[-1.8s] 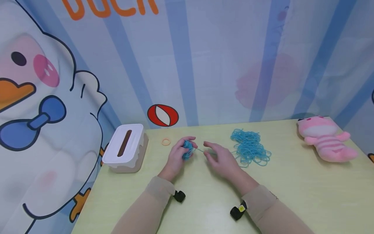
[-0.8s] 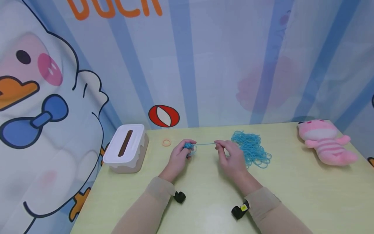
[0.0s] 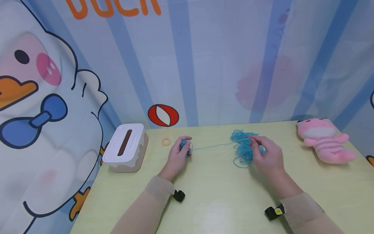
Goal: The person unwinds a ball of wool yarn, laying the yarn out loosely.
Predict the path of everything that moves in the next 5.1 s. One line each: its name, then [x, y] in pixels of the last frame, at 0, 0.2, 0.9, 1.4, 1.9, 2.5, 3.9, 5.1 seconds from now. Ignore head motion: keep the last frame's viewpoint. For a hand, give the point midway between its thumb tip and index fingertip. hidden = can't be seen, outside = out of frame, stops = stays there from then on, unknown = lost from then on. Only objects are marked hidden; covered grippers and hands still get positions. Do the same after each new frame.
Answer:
right hand: [245, 137] [251, 140] [234, 142] [201, 148] [208, 148] [233, 142] [225, 142] [223, 140]

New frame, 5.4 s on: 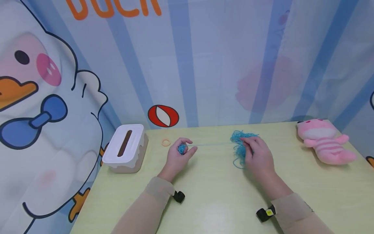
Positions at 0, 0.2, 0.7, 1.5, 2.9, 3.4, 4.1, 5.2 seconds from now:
right hand: [238, 139] [247, 139] [259, 143] [202, 147] [249, 137] [259, 148] [212, 146] [230, 149]

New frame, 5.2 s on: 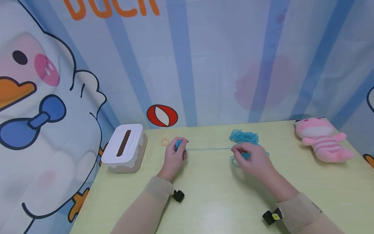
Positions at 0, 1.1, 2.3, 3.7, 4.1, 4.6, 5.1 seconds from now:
blue wool yarn: [178, 145] [174, 144] [182, 146] [176, 144] [183, 145] [189, 147] [189, 150]
left hand: [187, 139] [182, 138] [190, 139] [185, 138] [190, 141] [193, 142] [195, 147]
right hand: [229, 149] [261, 156] [198, 146] [260, 152] [260, 154] [220, 143] [205, 145]

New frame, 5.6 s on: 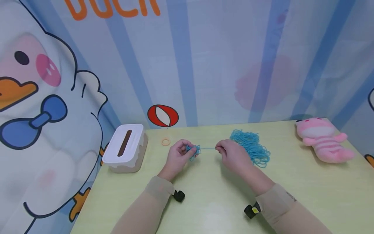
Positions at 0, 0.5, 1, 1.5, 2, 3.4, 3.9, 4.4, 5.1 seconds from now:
blue wool yarn: [192, 150] [191, 152] [188, 148] [185, 149] [186, 149] [185, 150] [183, 150] [179, 148] [184, 147]
left hand: [194, 146] [192, 147] [193, 143] [191, 145] [194, 143] [192, 145] [190, 144] [187, 141] [190, 141]
right hand: [214, 146] [225, 137] [243, 139] [263, 146] [258, 149] [216, 143] [235, 141] [257, 146] [261, 149]

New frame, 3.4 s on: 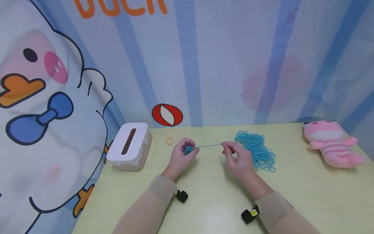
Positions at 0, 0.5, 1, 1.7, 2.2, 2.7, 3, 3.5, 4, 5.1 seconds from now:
blue wool yarn: [188, 150] [186, 150] [183, 148] [187, 147] [189, 149] [187, 150] [189, 150] [187, 149] [183, 145] [196, 149]
right hand: [220, 144] [240, 142] [262, 148] [266, 151] [208, 145] [211, 143] [222, 141] [242, 139] [262, 143] [211, 145]

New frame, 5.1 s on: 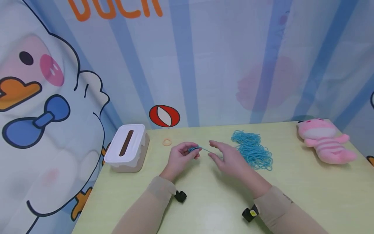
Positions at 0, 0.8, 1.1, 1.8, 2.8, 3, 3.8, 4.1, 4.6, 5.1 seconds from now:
right hand: [208, 145] [225, 146] [239, 143] [261, 145] [210, 146] [201, 149] [232, 135] [249, 136] [264, 150] [244, 142]

